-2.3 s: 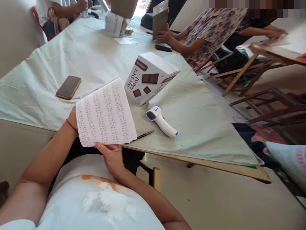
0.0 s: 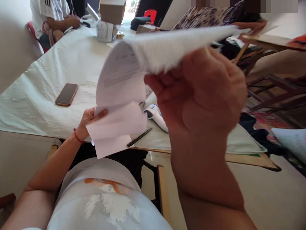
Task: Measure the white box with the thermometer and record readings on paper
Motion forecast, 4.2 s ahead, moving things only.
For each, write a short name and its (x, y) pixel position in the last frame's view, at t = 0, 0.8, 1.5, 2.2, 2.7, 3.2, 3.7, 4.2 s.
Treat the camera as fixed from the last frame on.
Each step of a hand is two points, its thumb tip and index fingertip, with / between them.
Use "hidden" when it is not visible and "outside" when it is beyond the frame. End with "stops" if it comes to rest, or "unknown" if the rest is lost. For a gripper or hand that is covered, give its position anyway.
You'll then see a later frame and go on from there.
stack of printed paper sheets: (123, 86) (110, 132) (114, 137) (150, 102) (134, 135) (117, 115) (124, 120) (109, 119)
left hand: (110, 109)/(107, 114) (109, 124)/(105, 125) unknown
right hand: (170, 62)/(174, 77) (113, 126)/(115, 125) (130, 125)/(124, 126) (184, 85)/(173, 96) (146, 112)/(136, 120) (151, 91)/(146, 107) (138, 89)/(136, 94) (118, 104)/(117, 96)

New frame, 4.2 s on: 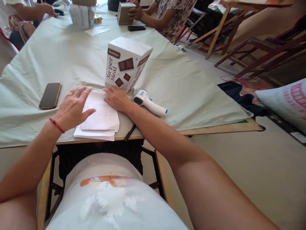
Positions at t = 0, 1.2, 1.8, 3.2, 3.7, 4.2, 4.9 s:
black pen: (130, 132) (133, 100) (138, 105) stops
left hand: (94, 110)/(93, 91) (108, 134)/(113, 115) (105, 126)/(107, 108) (96, 113)/(94, 115) (101, 113)/(95, 112) (95, 114)/(93, 117) (100, 114)/(101, 116)
right hand: (105, 99)/(103, 91) (138, 104)/(137, 102) (109, 103)/(107, 105) (107, 105)/(111, 113) (107, 98)/(111, 105) (106, 100)/(113, 106) (106, 100)/(116, 106)

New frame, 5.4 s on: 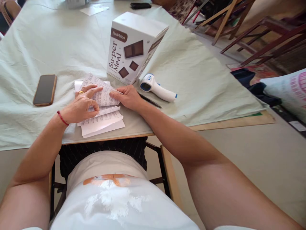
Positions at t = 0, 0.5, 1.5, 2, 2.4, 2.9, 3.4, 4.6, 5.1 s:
stack of printed paper sheets: (101, 107) (100, 108) (102, 107) (100, 107) (99, 105) (98, 108) (94, 110) (117, 123) (119, 126)
left hand: (96, 110)/(96, 115) (97, 102)/(94, 104) (98, 120)/(96, 116) (96, 100)/(90, 103) (95, 117)/(91, 118) (93, 109)/(89, 112) (96, 96)/(91, 81) (111, 137)/(105, 115) (116, 132)/(111, 102)
right hand: (108, 94)/(115, 101) (106, 102)/(112, 104) (107, 97)/(113, 102) (111, 92)/(115, 104) (108, 98)/(114, 102) (106, 101)/(113, 105) (113, 123)/(99, 119) (117, 91)/(119, 95) (112, 99)/(111, 92)

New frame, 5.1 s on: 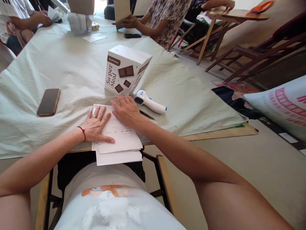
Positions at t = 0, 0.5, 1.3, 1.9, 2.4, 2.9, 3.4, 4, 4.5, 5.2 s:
white and blue infrared thermometer: (150, 103) (150, 103) (150, 103) (145, 99) (150, 102) (150, 102) (150, 102) (150, 102) (150, 102) (143, 97)
black pen: (146, 114) (146, 114) (146, 114) (146, 114) (135, 107) (154, 107) (123, 124) (121, 116) (117, 120) (110, 125)
right hand: (111, 110)/(110, 104) (128, 83)/(156, 62) (123, 87)/(126, 76) (147, 101)/(147, 98) (140, 111)/(140, 111) (138, 100)/(134, 99) (112, 131)/(113, 122) (113, 120)/(109, 113) (110, 123)/(104, 115) (135, 107)/(137, 96)

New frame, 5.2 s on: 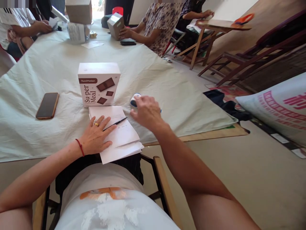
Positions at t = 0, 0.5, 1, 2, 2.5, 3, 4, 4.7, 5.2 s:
stack of printed paper sheets: (116, 134) (113, 136) (113, 136) (113, 136) (113, 136) (113, 136) (113, 136) (112, 132) (110, 131)
white Super Meal box: (99, 85) (99, 85) (98, 86) (100, 86) (100, 86) (89, 81) stops
white and blue infrared thermometer: (139, 101) (127, 88) (112, 98) (113, 93) (112, 94) (121, 98) (135, 104) (128, 100) (128, 100)
black pen: (115, 124) (115, 124) (115, 124) (115, 124) (115, 124) (115, 124) (115, 124) (113, 107) (100, 89)
left hand: (110, 142)/(114, 127) (114, 157)/(113, 130) (92, 101)/(86, 89) (92, 101)/(86, 90) (94, 104)/(86, 89) (88, 104)/(74, 90) (105, 136)/(107, 125) (100, 128)/(100, 124) (104, 133)/(101, 118)
right hand: (131, 111)/(133, 100) (120, 91)/(119, 94) (105, 102)/(108, 108) (105, 96)/(106, 101) (105, 98)/(105, 103) unknown

